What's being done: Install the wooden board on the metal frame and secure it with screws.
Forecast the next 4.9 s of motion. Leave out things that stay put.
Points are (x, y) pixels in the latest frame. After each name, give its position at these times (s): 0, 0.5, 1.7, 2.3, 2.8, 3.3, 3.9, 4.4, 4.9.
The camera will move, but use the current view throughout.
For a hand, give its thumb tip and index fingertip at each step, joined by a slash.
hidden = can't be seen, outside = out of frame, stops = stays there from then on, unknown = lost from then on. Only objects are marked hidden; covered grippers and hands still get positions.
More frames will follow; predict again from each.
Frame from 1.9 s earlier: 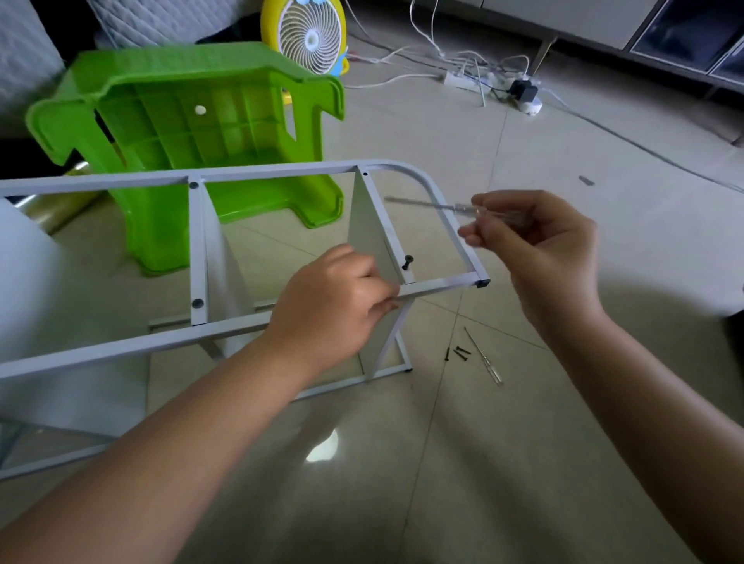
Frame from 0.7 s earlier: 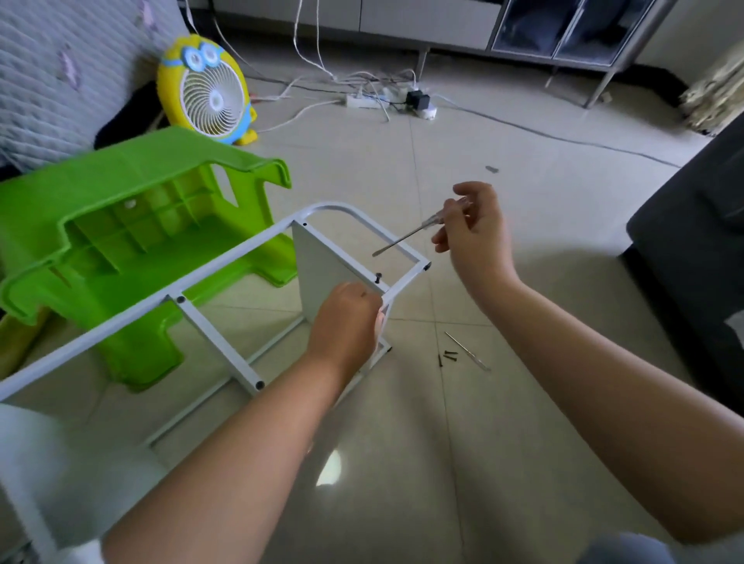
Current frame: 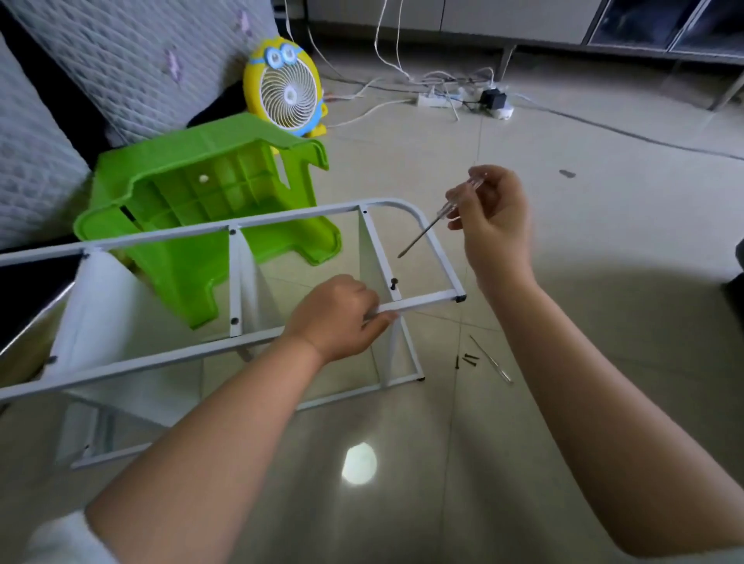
clear-handled screwdriver: (442, 215) (426, 231) (414, 235) (422, 231) (409, 233) (390, 238) (407, 237) (403, 236) (401, 256)
right hand: (466, 189)/(467, 174) (437, 203)/(438, 178) (424, 208)/(417, 184) (435, 199)/(426, 174) (409, 200)/(405, 188) (368, 201)/(380, 193) (404, 205)/(420, 210) (384, 209)/(423, 208) (388, 232)/(385, 205)

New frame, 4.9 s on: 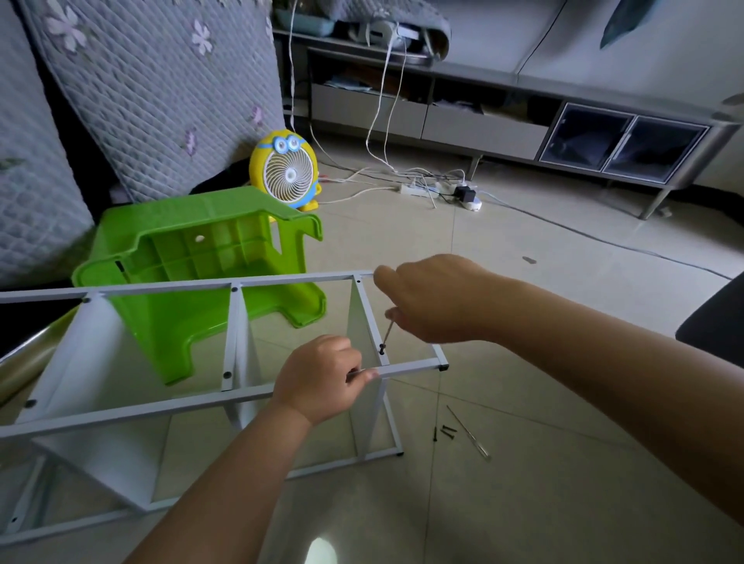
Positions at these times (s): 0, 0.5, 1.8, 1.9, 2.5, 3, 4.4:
clear-handled screwdriver: (392, 320) (407, 308) (403, 312) (400, 303) (400, 324) (394, 303) (387, 311)
left hand: (373, 366)/(342, 379) (357, 365)/(346, 373) (350, 357)/(351, 369) (349, 358)/(351, 368) (349, 367)/(351, 371) stops
right hand: (383, 298)/(380, 275) (394, 290)/(413, 286) (402, 296)/(402, 300) (397, 285)/(398, 294) (401, 312)/(407, 322) (376, 275)/(410, 288) (387, 295)/(385, 285)

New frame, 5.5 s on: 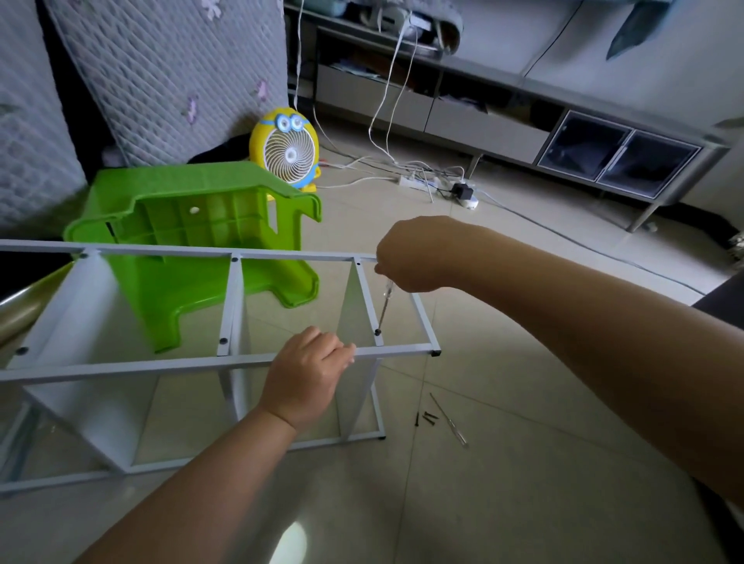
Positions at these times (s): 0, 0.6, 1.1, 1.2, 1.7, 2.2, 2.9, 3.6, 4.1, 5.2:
clear-handled screwdriver: (388, 290) (387, 294) (386, 303) (388, 298) (399, 295) (384, 297) (385, 297) (392, 302) (388, 314) (386, 317)
right hand: (378, 259)/(388, 266) (380, 275)/(388, 268) (382, 274)/(386, 272) (393, 283)/(384, 279) (397, 267)/(409, 274) (371, 275)/(383, 270) (377, 278)/(383, 271) (391, 278)/(390, 281) (384, 289)/(388, 280) (389, 284)/(398, 281)

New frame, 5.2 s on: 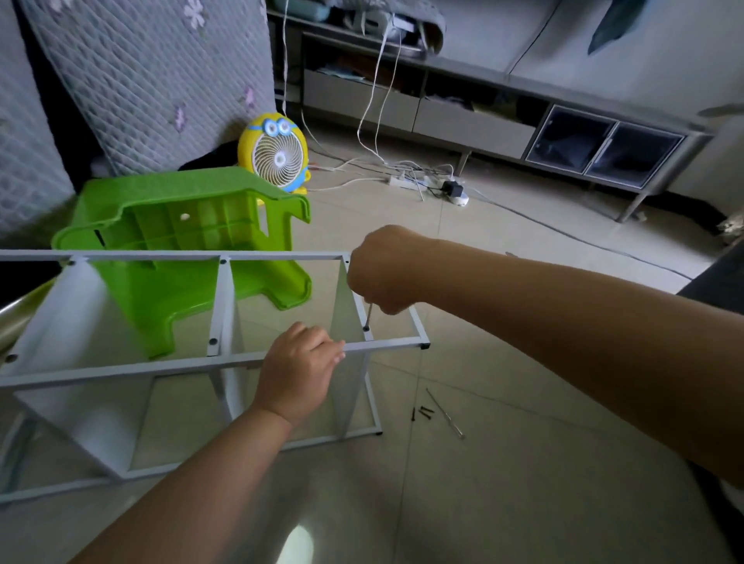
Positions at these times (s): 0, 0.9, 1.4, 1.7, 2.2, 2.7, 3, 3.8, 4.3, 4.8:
clear-handled screwdriver: (370, 308) (498, 368) (484, 430) (472, 429) (477, 435) stops
white metal shelf frame with boards: (226, 340) (250, 342) (252, 344) (253, 345) (257, 340) (251, 360) (239, 376) (226, 378) (224, 375) (236, 374)
black screw: (366, 328) (359, 421) stops
black screw: (424, 414) (424, 414) (424, 414) (424, 414) (422, 415) (452, 320) (412, 315) (375, 314) (391, 308) (402, 320)
left hand: (335, 345)/(332, 355) (377, 328)/(343, 339) (396, 326)/(381, 304) (371, 316)/(367, 279) (366, 314)/(368, 276) (361, 334)/(360, 324) (367, 372)/(371, 370) (341, 290)/(350, 290) (355, 307)/(370, 301) (355, 315)/(373, 323)
right hand: (374, 277)/(382, 274) (506, 365)/(499, 363) (493, 435)/(488, 439) (481, 433)/(481, 428) (435, 417)/(430, 414) (459, 323)/(453, 322) (424, 312)/(414, 311) (386, 305)/(380, 314) (397, 297)/(391, 303) (408, 311)/(401, 313)

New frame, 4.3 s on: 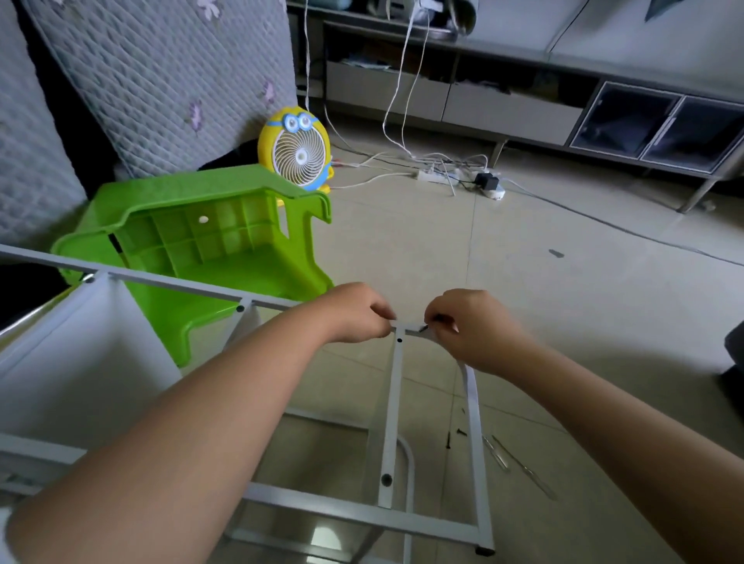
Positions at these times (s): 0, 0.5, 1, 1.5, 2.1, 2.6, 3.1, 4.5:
white metal shelf frame with boards: (227, 407) (240, 407) (241, 407) (238, 410) (233, 415) (231, 412) (231, 415) (242, 425)
black screw: (424, 327) (439, 341) (439, 342) (438, 342) (438, 341) (435, 342) (413, 340) hidden
left hand: (380, 324)/(398, 316) (381, 333)/(402, 342) (376, 335)/(402, 341) (382, 339)/(407, 335) (381, 341)/(402, 334) (391, 341)/(396, 332) (393, 335)/(378, 331) (363, 324)/(368, 312)
right hand: (431, 313)/(423, 319) (445, 330)/(437, 332) (443, 330)/(432, 332) (443, 336)/(437, 340) (443, 332)/(435, 334) (442, 336)/(435, 341) (421, 336)/(413, 331) (384, 338)/(401, 344)

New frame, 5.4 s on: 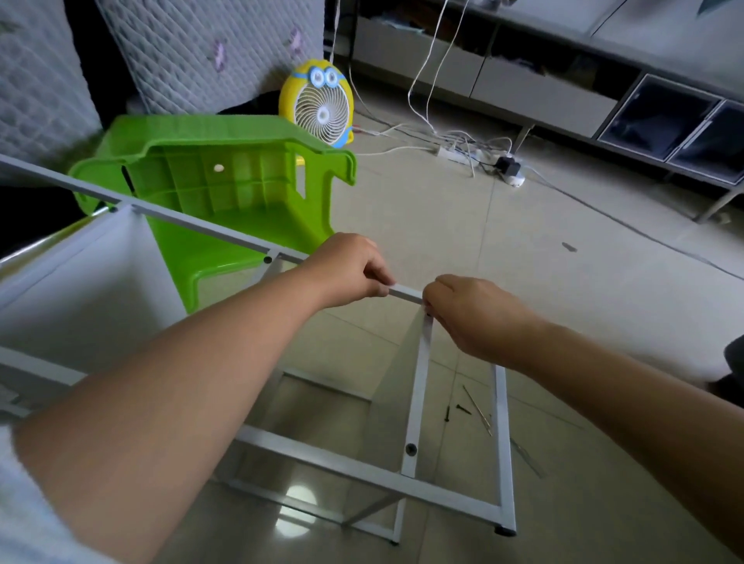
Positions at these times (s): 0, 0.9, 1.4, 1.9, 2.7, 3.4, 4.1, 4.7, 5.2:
white metal shelf frame with boards: (244, 366) (245, 363) (245, 359) (246, 362) (247, 360) (249, 359) (249, 358) (266, 347) (313, 341)
left hand: (386, 286)/(389, 274) (387, 289)/(392, 274) (387, 287)/(392, 274) (388, 288)/(392, 276) (387, 289)/(392, 274) (387, 288)/(392, 274) (386, 288)/(390, 276) (491, 312)/(460, 309) (464, 300)/(440, 323)
right hand: (434, 307)/(424, 305) (430, 307)/(420, 303) (439, 305)/(419, 294) (427, 308)/(437, 317) (437, 299)/(416, 294) (434, 301)/(413, 295) (430, 309)/(431, 311) (518, 395)/(529, 414) (492, 423)/(488, 418)

